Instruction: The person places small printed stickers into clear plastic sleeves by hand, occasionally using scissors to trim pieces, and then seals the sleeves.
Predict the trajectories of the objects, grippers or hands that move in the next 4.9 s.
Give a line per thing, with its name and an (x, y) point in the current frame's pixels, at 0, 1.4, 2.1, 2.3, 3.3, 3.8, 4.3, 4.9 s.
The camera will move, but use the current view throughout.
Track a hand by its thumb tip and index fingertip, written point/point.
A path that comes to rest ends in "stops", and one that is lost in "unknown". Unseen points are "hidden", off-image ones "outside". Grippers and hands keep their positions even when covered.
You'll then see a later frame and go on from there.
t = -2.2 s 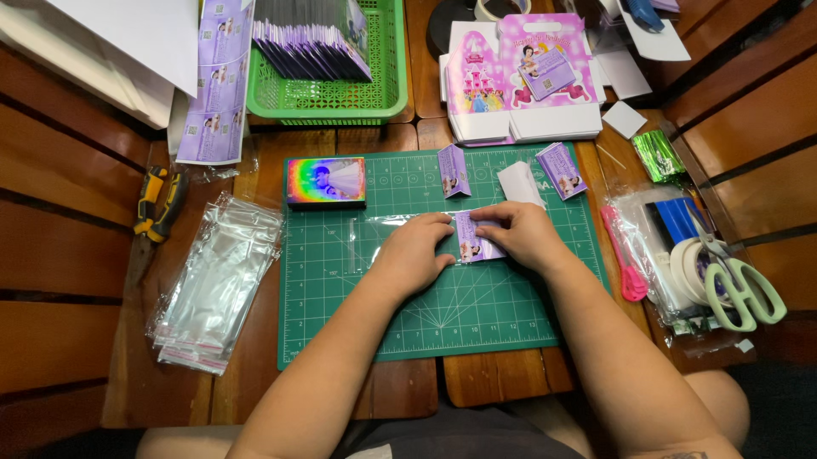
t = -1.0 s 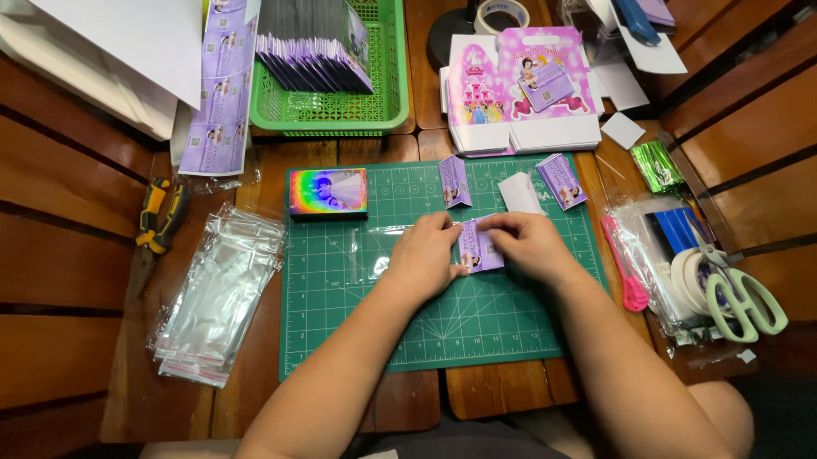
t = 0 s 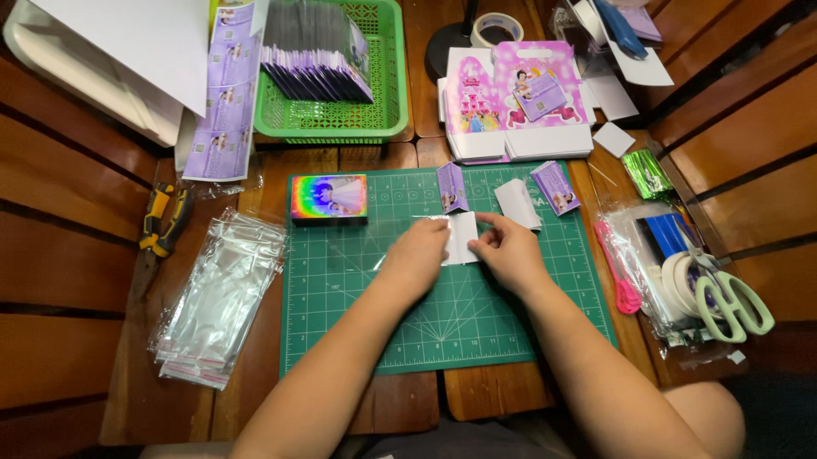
clear plastic sleeve: (389, 251) (383, 251) (383, 248) (382, 250) (381, 249) (380, 255) (378, 255) (372, 259)
left hand: (445, 253)/(446, 236) (454, 265)/(450, 230) (453, 262)/(451, 230) (450, 243)/(451, 235) (460, 259)/(455, 226) (460, 265)/(457, 228) (450, 256)/(450, 240) (434, 251)/(431, 244)
right hand: (471, 245)/(475, 218) (483, 230)/(485, 226) (536, 203)/(543, 199) (529, 208)/(532, 204) (474, 229)/(474, 212) (474, 229)/(472, 221) (462, 246)/(458, 226) (453, 247)/(446, 234)

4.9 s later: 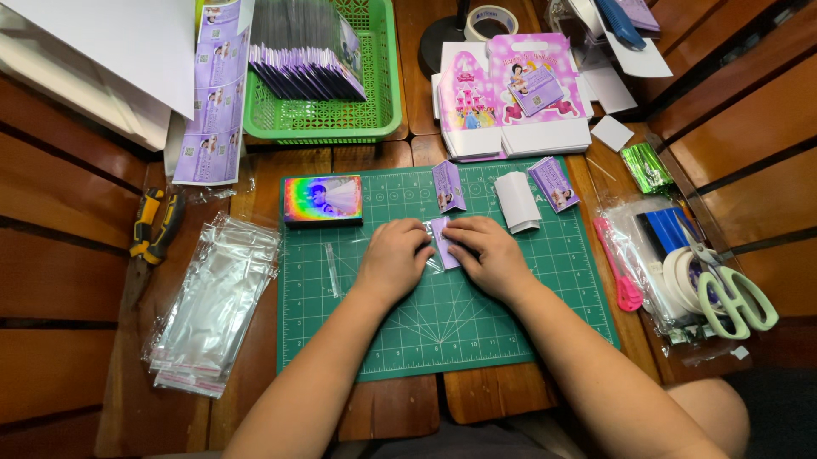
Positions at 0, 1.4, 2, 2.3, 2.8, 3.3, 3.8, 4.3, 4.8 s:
left hand: (431, 251)/(427, 243) (443, 263)/(436, 230) (444, 263)/(436, 229) (443, 263)/(436, 228) (456, 250)/(432, 225) (454, 225)/(428, 220) stops
right hand: (450, 247)/(443, 233) (448, 241)/(452, 235) (454, 250)/(472, 237) (463, 270)/(473, 241) (454, 267)/(473, 239) (455, 265)/(475, 242) (449, 271)/(470, 247) (445, 264)/(470, 246) (452, 243)/(474, 238)

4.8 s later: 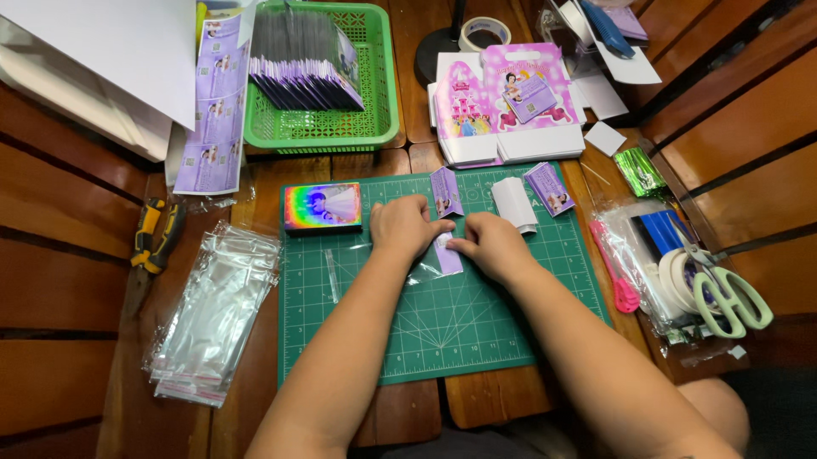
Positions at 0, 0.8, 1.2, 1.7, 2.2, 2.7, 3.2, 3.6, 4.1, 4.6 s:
clear plastic sleeve: (370, 264) (367, 264) (374, 260) (412, 229) (431, 270) (431, 273) (432, 259) stops
purple printed label: (448, 254) (446, 246) (443, 242) (431, 289) (440, 303) (441, 304) (440, 301) (436, 303) stops
holographic photo card with black back: (322, 207) (322, 207) (322, 207) (322, 207) (322, 207) (317, 205) (346, 154) (482, 140) (443, 155) (443, 171)
left hand: (452, 228)/(424, 226) (445, 231)/(426, 227) (441, 270)/(426, 272) (417, 197)/(417, 186) (425, 224)/(426, 226) (429, 231)/(429, 224) (433, 211)/(430, 205) (430, 211)/(433, 211) stops
right hand: (450, 247)/(472, 243) (441, 267)/(459, 225) (442, 265)/(448, 228) (445, 287)/(432, 299) (366, 219)/(360, 207) (335, 226)/(342, 216) (379, 151)/(373, 153) (506, 135)/(507, 124) (461, 160)/(477, 121) (464, 173)/(476, 134)

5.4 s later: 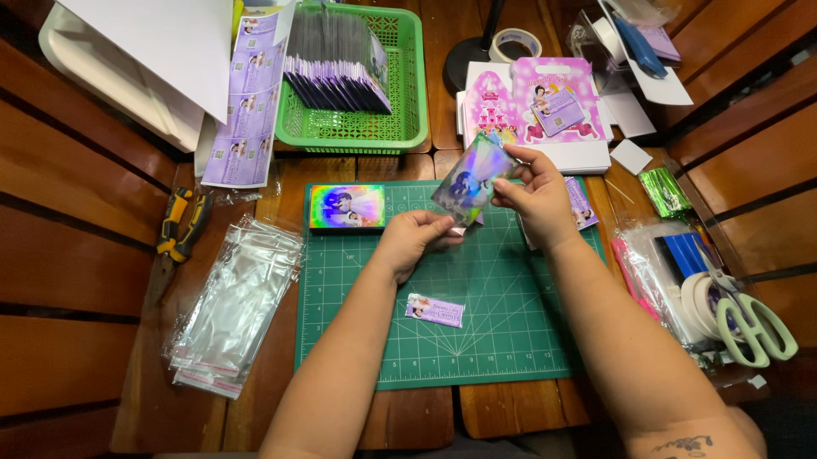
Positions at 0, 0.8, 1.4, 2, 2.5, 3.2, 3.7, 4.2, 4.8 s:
clear plastic sleeve: (444, 264) (447, 262) (445, 259) (448, 249) (457, 248) (455, 245) (454, 242) (452, 240) (452, 230)
purple printed label: (435, 310) (439, 307) (438, 307) (445, 299) (451, 301) (448, 293) (450, 288) stops
holographic photo card with black back: (474, 180) (475, 178) (473, 184) (451, 234) (458, 238) (456, 238) (456, 239) (454, 237) (453, 232)
left hand: (452, 220)/(452, 223) (453, 216)/(454, 219) (450, 215)/(453, 216) (452, 205)/(451, 210) (455, 230)/(455, 216) (455, 236)/(452, 207) (455, 229)/(457, 213) (452, 226)/(452, 208) (445, 221)/(445, 204)
right hand: (496, 181)/(508, 146) (498, 180)/(510, 150) (497, 176)/(505, 144) (459, 217)/(458, 191) (466, 215)/(469, 196) (466, 207)/(466, 196) (461, 212)/(462, 196) (460, 209)/(463, 196) (469, 200)/(478, 160)

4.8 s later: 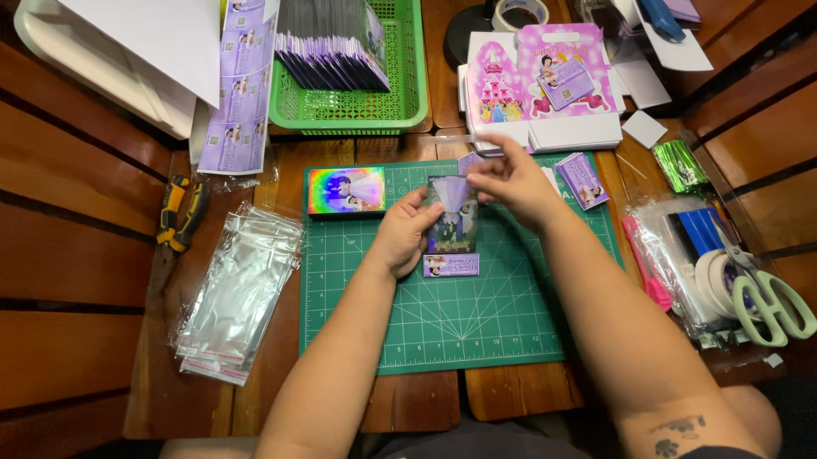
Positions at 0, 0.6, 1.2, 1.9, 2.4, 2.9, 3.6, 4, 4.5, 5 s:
clear plastic sleeve: (452, 212) (446, 196) (473, 237) (461, 249) (450, 244) (450, 246) (446, 254) (441, 248) (447, 245) (445, 242)
purple printed label: (451, 265) (459, 256) (454, 311) (463, 310) (451, 304) (449, 305) (440, 315) (439, 309) (451, 305) (450, 302)
holographic photo card with black back: (452, 214) (449, 201) (473, 241) (461, 261) (450, 255) (450, 256) (446, 263) (440, 257) (447, 251) (445, 248)
left hand: (444, 203)/(444, 185) (434, 186)/(436, 177) (468, 227)/(469, 193) (463, 230)/(469, 194) (453, 229)/(451, 181) (455, 229)/(449, 181) (454, 235)/(455, 188) (440, 231)/(432, 185) (438, 224)/(430, 184) (435, 222)/(427, 181)
right hand: (469, 180)/(477, 138) (465, 240)/(467, 215) (489, 213)/(478, 165) (479, 233)/(483, 222) (463, 190)/(463, 166) (450, 184)/(452, 185) (460, 177)/(468, 185) (559, 162)/(563, 164) (552, 185)/(551, 172) (567, 172)/(552, 156)

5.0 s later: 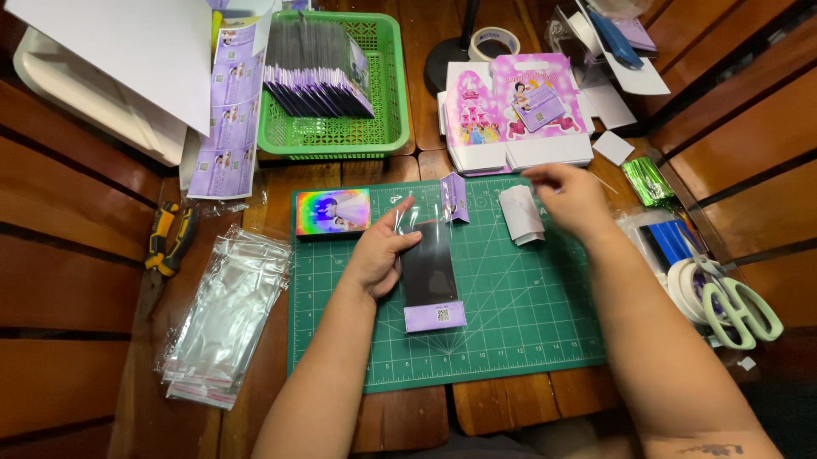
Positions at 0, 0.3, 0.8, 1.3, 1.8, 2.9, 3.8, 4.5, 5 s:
clear plastic sleeve: (429, 258) (429, 243) (432, 247) (435, 244) (438, 248) (438, 246) (443, 252) (452, 257) (434, 235)
purple printed label: (435, 316) (439, 303) (440, 306) (440, 296) (441, 298) (443, 293) (447, 304) (461, 305) (454, 285)
holographic photo card with black back: (429, 264) (429, 251) (431, 252) (435, 245) (438, 246) (438, 242) (443, 252) (451, 255) (435, 238)
left hand: (419, 238)/(410, 200) (420, 221)/(408, 182) (421, 221)/(409, 185) (421, 220)/(426, 209) (423, 221)/(429, 210) (420, 215)/(425, 203) (422, 214)/(428, 204) (420, 218)/(427, 210) (406, 213)/(409, 193)
right hand: (541, 189)/(527, 173) (482, 243)/(474, 232) (449, 291)/(450, 272) (463, 231)/(460, 227) (455, 224)/(457, 219) (449, 200)/(449, 194) (455, 211)/(454, 201) (457, 209)/(457, 202) (450, 271)/(446, 258)

